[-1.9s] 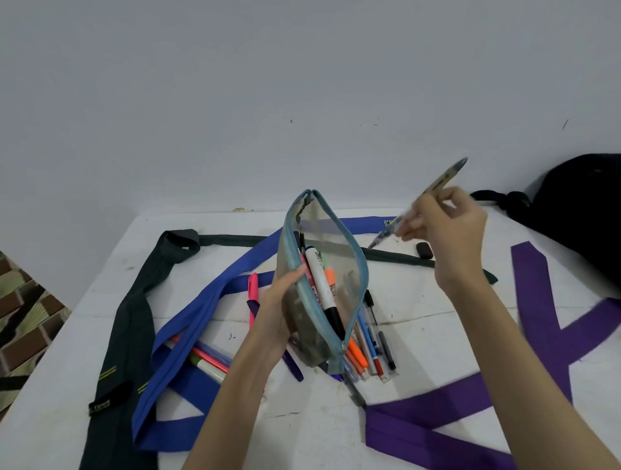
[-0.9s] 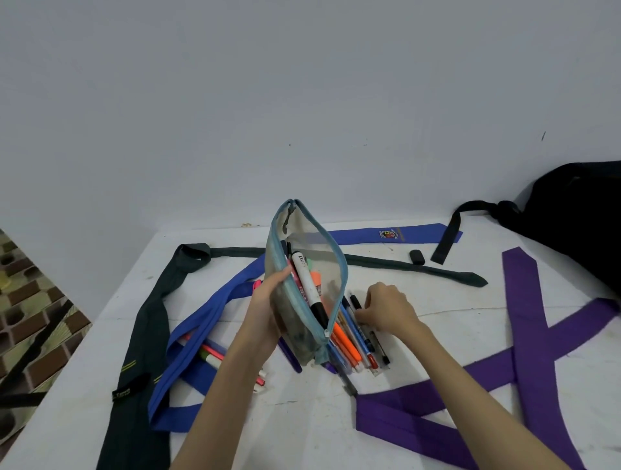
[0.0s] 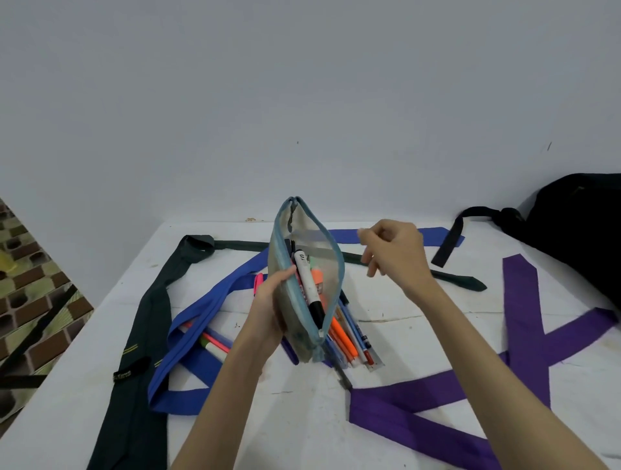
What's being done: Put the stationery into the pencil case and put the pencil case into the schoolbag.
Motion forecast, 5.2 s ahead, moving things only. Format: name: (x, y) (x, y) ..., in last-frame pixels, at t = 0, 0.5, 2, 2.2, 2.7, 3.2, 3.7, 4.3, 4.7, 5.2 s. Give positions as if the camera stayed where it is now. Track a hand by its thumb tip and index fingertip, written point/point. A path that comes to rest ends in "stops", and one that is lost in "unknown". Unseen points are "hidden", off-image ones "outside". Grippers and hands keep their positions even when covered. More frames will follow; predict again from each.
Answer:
translucent pencil case with blue zipper: (305, 279) (287, 278) (279, 266) (278, 266) (281, 267) (303, 279) (308, 283) (257, 265) (270, 268) (296, 278)
blue pencil with red end: (353, 328) (353, 328) (353, 328) (346, 326) (345, 296) (307, 250) (305, 268) (267, 258) stops
grey-white pen: hidden hidden (334, 322) (334, 322) (334, 322) (334, 322) (334, 322) (334, 322) (331, 310) (291, 262)
left hand: (300, 270)/(306, 273) (293, 279)/(294, 273) (278, 271)/(281, 257) (275, 270)/(281, 259) (279, 269)/(285, 258) (306, 282)/(310, 264) (311, 285)/(313, 264) (256, 267)/(267, 257) (268, 271)/(279, 260) (297, 280)/(307, 265)
right hand: (363, 231)/(364, 246) (331, 303)/(343, 305) (324, 305)/(337, 306) (324, 306)/(336, 302) (340, 279)/(343, 274) (313, 244)/(314, 251) (300, 256)/(313, 266) (317, 311)/(326, 303) (325, 298)/(333, 295) (298, 247)/(302, 215)

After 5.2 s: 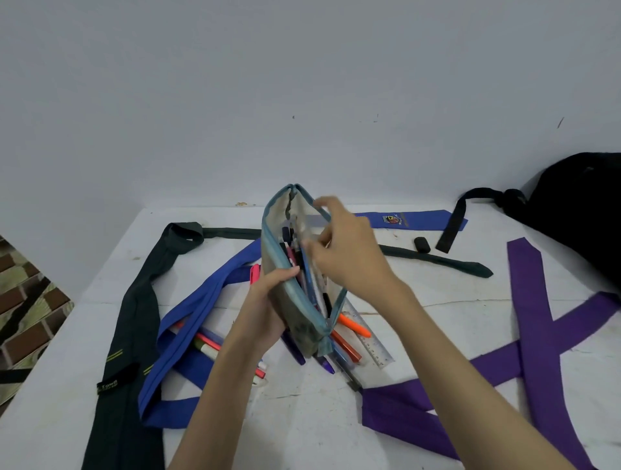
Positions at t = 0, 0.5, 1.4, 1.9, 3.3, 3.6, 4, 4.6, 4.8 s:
translucent pencil case with blue zipper: (301, 271) (259, 258) (308, 275) (285, 264) (291, 271) (277, 266) (275, 267) (290, 273) (288, 277)
grey-white pen: (310, 266) (266, 255) (266, 255) (266, 255) (266, 255) (266, 255) (266, 255) (266, 255) hidden
orange highlighter: (353, 325) (353, 325) (328, 255) (295, 255) stops
light blue pen: (330, 337) (330, 337) (330, 337) (330, 337) (330, 337) (330, 337) (336, 342) (361, 200) (296, 252)
left hand: (303, 275)/(312, 256) (262, 261)/(269, 246) (310, 280)/(318, 259) (284, 272)/(291, 253) (290, 273)/(299, 254) (272, 269)/(284, 257) (269, 270)/(280, 256) (286, 273)/(295, 256) (290, 274)/(300, 255)
right hand: (303, 237)/(307, 200) (329, 271)/(333, 269) (318, 237)/(328, 219) (347, 228)/(349, 238) (310, 230)/(310, 239) (334, 269)/(339, 281) (315, 319)/(324, 312) (370, 192)/(377, 186) (299, 248)/(297, 249)

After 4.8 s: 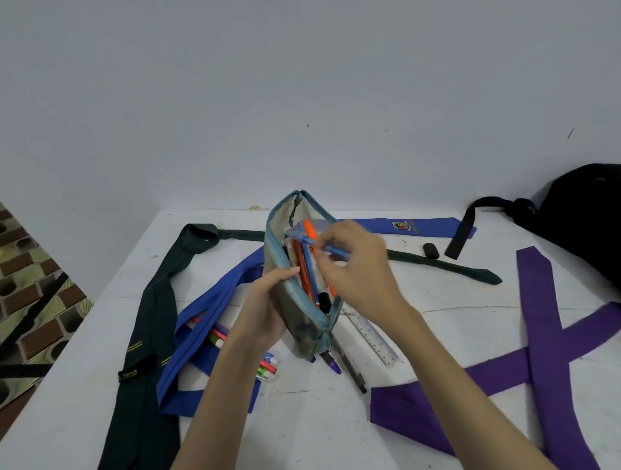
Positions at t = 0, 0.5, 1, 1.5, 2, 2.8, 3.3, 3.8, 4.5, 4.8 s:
translucent pencil case with blue zipper: (301, 276) (258, 301) (242, 321) (271, 326) (216, 317) (242, 317) (242, 318) (220, 321) (265, 317) (211, 319)
light blue pen: (318, 244) (178, 338) (178, 338) (178, 338) (178, 338) (178, 338) (178, 338) (178, 338) hidden hidden
dark grey pen: (347, 362) (347, 362) (342, 282) (252, 301) hidden hidden hidden hidden hidden hidden
clear pen: hidden (313, 337) (313, 337) (302, 321) (294, 310) (307, 260) (239, 286) hidden hidden hidden
grey pen with purple ends: (330, 361) (330, 361) (330, 361) (330, 361) (330, 361) (330, 361) (330, 361) (308, 343) (266, 293) (207, 297)
left hand: (303, 273)/(312, 256) (257, 305)/(265, 286) (239, 324)/(249, 301) (267, 329)/(276, 307) (210, 322)/(225, 302) (238, 321)/(246, 301) (236, 319)/(248, 299) (213, 322)/(226, 297) (263, 316)/(272, 296) (210, 315)/(218, 294)
right hand: (313, 248)/(311, 249) (339, 299)/(345, 308) (341, 273)/(346, 276) (295, 267)/(301, 276) (291, 308)/(304, 311) (306, 260)/(306, 264) (310, 264)/(313, 274) (297, 342)/(310, 325) (267, 272)/(278, 288) (284, 299)/(300, 306)

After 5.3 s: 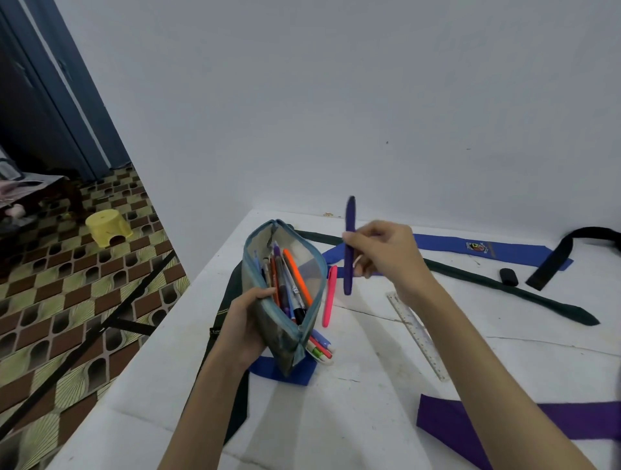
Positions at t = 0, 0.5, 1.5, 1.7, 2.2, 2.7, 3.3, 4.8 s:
translucent pencil case with blue zipper: (283, 296) (297, 294) (332, 297) (347, 304) (348, 299) (276, 268) (252, 272) (321, 287)
dark purple pen: (349, 245) (267, 239) stops
bunch of red, blue and green-white pens: (319, 347) (319, 347) (319, 347) (319, 347) (319, 347) (319, 347) (307, 335) (359, 272)
left hand: (279, 293)/(287, 279) (295, 292)/(304, 282) (325, 294)/(333, 285) (347, 295)/(356, 286) (323, 263)/(351, 263) (279, 253)/(293, 250) (252, 254)/(265, 251) (321, 286)/(333, 266)
right hand: (344, 234)/(350, 243) (342, 241)/(345, 249) (348, 253)/(369, 249) (382, 271)/(380, 279) (385, 264)/(384, 265) (309, 234)/(312, 242) (290, 326)/(305, 323) (334, 257)/(348, 264)

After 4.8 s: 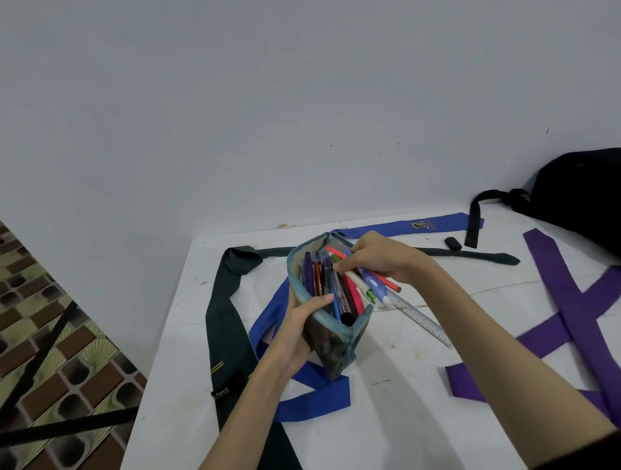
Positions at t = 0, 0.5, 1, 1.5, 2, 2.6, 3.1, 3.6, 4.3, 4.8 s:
translucent pencil case with blue zipper: (330, 302) (329, 298) (333, 296) (333, 298) (331, 299) (326, 297) (325, 294) (365, 295) (343, 303) (358, 298)
bunch of red, blue and green-white pens: (364, 276) (365, 266) (350, 277) (354, 283) (351, 260) (329, 280) (360, 280) stops
left hand: (340, 301)/(327, 277) (333, 292)/(326, 278) (334, 295)/(330, 280) (336, 295)/(332, 280) (332, 298)/(330, 284) (331, 293)/(328, 274) (328, 296)/(334, 280) (372, 300)/(346, 259) (348, 294)/(347, 290) (359, 291)/(354, 285)
right hand: (334, 268)/(353, 271) (347, 255)/(354, 261) (349, 239)/(350, 253) (340, 266)/(347, 268) (355, 204)/(359, 214) (323, 268)/(344, 278) (357, 260)/(370, 262) (388, 265)/(390, 284) (401, 243)/(390, 260) (407, 312)/(421, 318)

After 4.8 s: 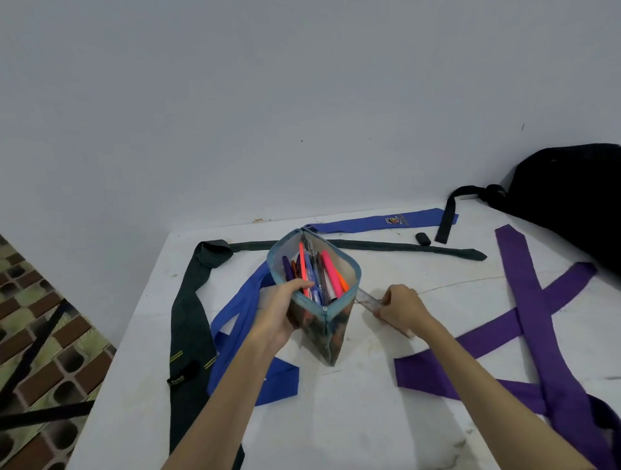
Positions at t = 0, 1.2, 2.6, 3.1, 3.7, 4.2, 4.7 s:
translucent pencil case with blue zipper: (316, 291) (406, 294) (426, 268) (422, 263) (421, 264) (420, 268) (416, 265)
small black eraser: (422, 238) (422, 238) (422, 238) (432, 238) (448, 238) hidden hidden
left hand: (316, 285)/(314, 278) (393, 288)/(393, 284) (379, 259)/(383, 257) (378, 256)/(380, 253) stops
right hand: (369, 305)/(382, 311) (399, 271)/(411, 275) (463, 230)/(475, 250) (421, 238)/(413, 236) (437, 247)/(434, 247) (451, 249)/(448, 251) (409, 259)/(398, 259)

